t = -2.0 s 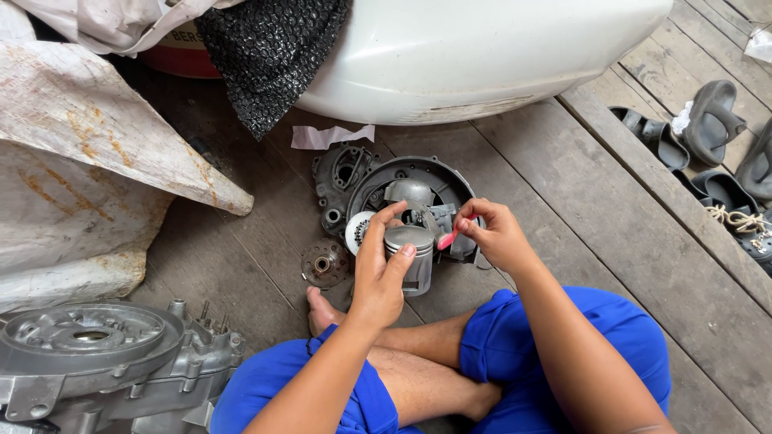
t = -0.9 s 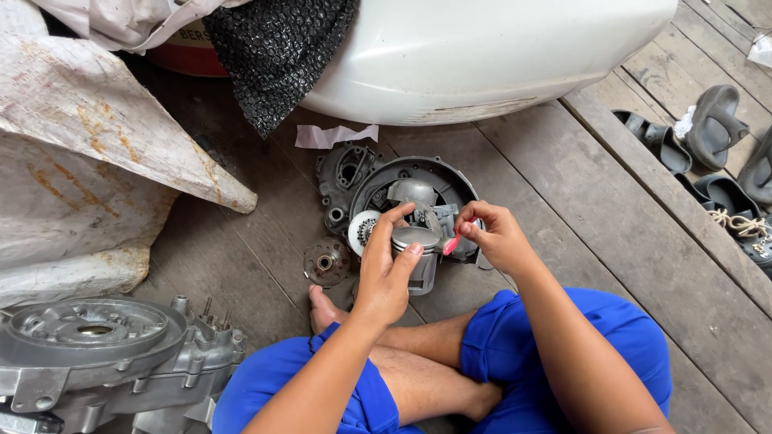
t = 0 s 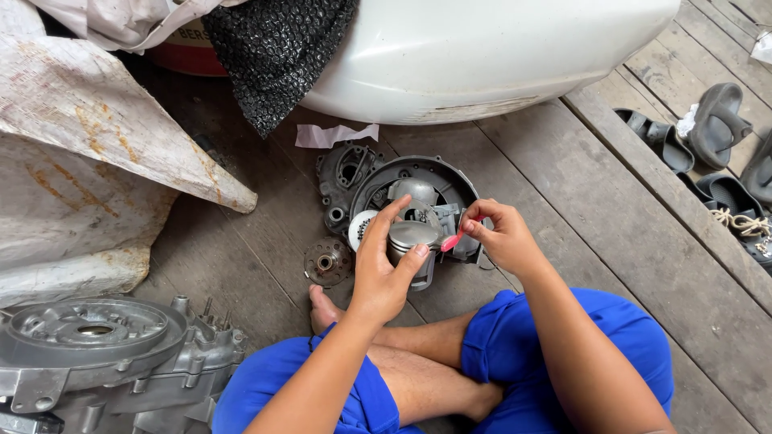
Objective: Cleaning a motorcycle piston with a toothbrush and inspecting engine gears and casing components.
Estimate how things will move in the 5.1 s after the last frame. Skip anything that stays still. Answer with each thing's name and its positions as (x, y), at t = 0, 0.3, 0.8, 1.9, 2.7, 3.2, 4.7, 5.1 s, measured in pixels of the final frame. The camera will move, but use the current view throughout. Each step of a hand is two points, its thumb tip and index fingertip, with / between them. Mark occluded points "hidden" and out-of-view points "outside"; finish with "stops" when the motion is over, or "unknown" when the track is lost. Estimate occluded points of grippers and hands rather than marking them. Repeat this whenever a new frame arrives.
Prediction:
left hand: (423, 245)/(406, 196) (408, 238)/(407, 193) (421, 243)/(411, 193) (424, 245)/(420, 200) (422, 244)/(418, 202) (410, 240)/(412, 201) stops

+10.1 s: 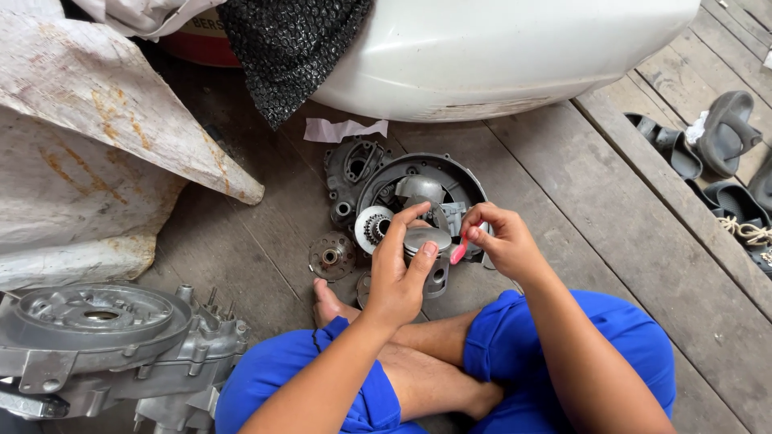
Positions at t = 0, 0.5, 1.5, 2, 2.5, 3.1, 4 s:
grey metal piston: (427, 259) (424, 288) (303, 416) (348, 384) (433, 341) (464, 328) (451, 327)
red-pink toothbrush: (466, 240) (484, 259) (441, 360) (468, 317) (491, 290) (510, 289) (502, 291)
left hand: (429, 240)/(426, 203) (452, 296)/(428, 223) outside/(324, 348) (359, 389)/(365, 319) (448, 332)/(449, 277) (482, 329)/(472, 272) (465, 322)/(456, 271)
right hand: (461, 229)/(463, 236) (486, 255)/(481, 256) (435, 369)/(447, 336) (463, 322)/(471, 307) (486, 283)/(491, 283) (507, 283)/(510, 280) (499, 286)/(502, 282)

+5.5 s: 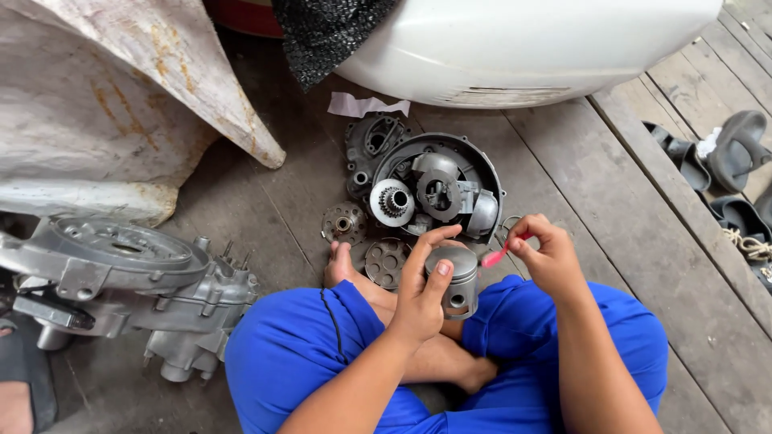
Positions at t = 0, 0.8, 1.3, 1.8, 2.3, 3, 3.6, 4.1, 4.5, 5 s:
red-pink toothbrush: (508, 247) (506, 249) (502, 254) (501, 267) (505, 257) (504, 251) (506, 250) (504, 247) (494, 258) (498, 257)
left hand: (442, 257)/(456, 226) (441, 251)/(454, 227) (440, 252)/(460, 227) (471, 280)/(465, 227) (449, 266)/(458, 224) (455, 267)/(456, 228) (444, 265)/(457, 232) (451, 263)/(453, 226) (441, 263)/(455, 230) (440, 262)/(452, 230)
right hand: (505, 241)/(511, 247) (504, 243)/(510, 246) (499, 249)/(502, 250) (496, 259)/(498, 260) (504, 249)/(507, 253) (500, 245)/(505, 248) (502, 240)/(509, 247) (498, 238)/(504, 245) (487, 248)/(492, 254) (492, 248)/(500, 255)

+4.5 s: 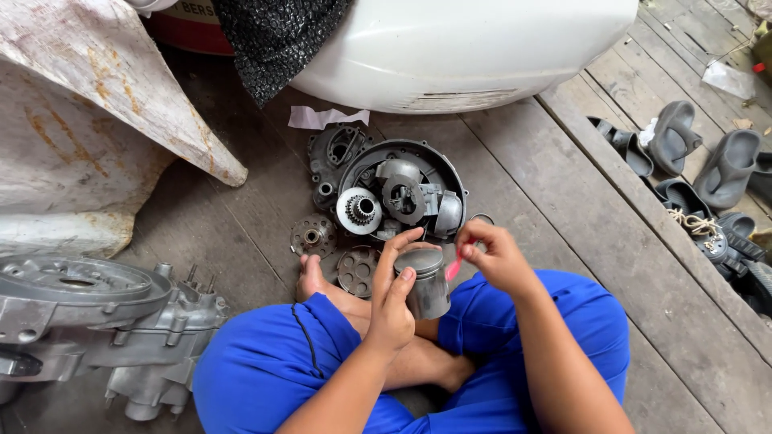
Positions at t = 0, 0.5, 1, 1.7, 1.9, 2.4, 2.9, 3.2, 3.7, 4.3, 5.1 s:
grey metal piston: (423, 282) (419, 282) (419, 280) (418, 277) (416, 277) (418, 277) (420, 278) (420, 276) (426, 281) (426, 281) (406, 267)
red-pink toothbrush: (461, 257) (464, 255) (465, 271) (463, 277) (462, 268) (463, 265) (462, 267) (470, 245) (464, 258) (468, 255) (442, 262)
left hand: (406, 267)/(417, 233) (405, 265)/(415, 233) (400, 259)/(415, 233) (405, 255)/(415, 229) (404, 254)/(412, 229) (407, 253)/(414, 229) (409, 254)/(417, 231) (408, 253)/(415, 232) (422, 261)/(423, 236) (422, 260)/(425, 237) (433, 263)/(416, 243)
right hand: (453, 247)/(459, 254) (457, 247)/(466, 253) (458, 265)/(472, 263) (456, 268)/(469, 266) (460, 263)/(471, 261) (458, 257)/(470, 257) (458, 261)/(470, 261) (470, 239)/(476, 248) (454, 251)/(463, 257) (461, 250)/(470, 253) (449, 262)/(447, 262)

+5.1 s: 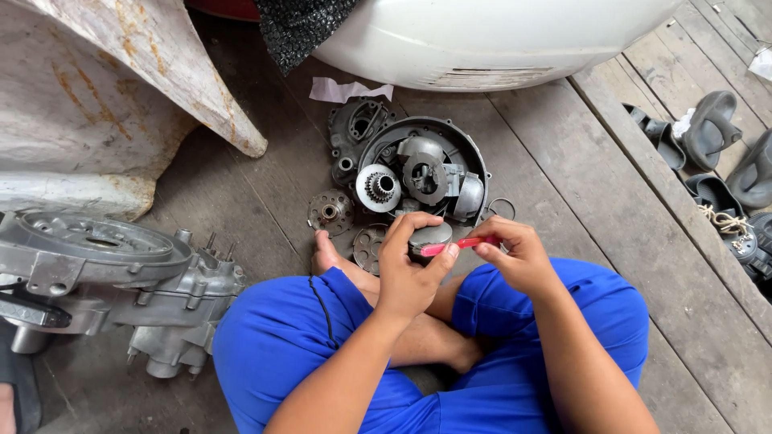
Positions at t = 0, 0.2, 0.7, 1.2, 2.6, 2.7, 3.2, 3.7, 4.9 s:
grey metal piston: (431, 245) (394, 239) (447, 245) (464, 243) (440, 249) (440, 249) (440, 249) (440, 249) hidden
red-pink toothbrush: (463, 244) (439, 232) (503, 223) (536, 188) (515, 212) stops
round clutch plate with brass hub: (329, 212) (329, 212) (329, 212) (329, 212) (329, 212) (333, 214) (354, 222) (471, 260) (499, 244)
round clutch basket with holes: (373, 247) (373, 247) (373, 247) (373, 247) (373, 247) (373, 247) (373, 247) (373, 247) (401, 270)
left hand: (456, 244)/(439, 223) (416, 233)/(405, 209) (460, 237)/(455, 207) (457, 265)/(474, 228) (328, 147)/(315, 132) (331, 148)/(318, 130) (278, 137)/(271, 125) (364, 247)/(349, 235) (359, 256)/(394, 198)
right hand: (469, 244)/(467, 245) (507, 227)/(467, 218) (516, 233)/(517, 231) (537, 204)/(545, 207) (340, 218)/(346, 210) (337, 218)/(338, 219) (370, 234)/(373, 220) (482, 270)/(481, 249) (508, 254)/(521, 233)

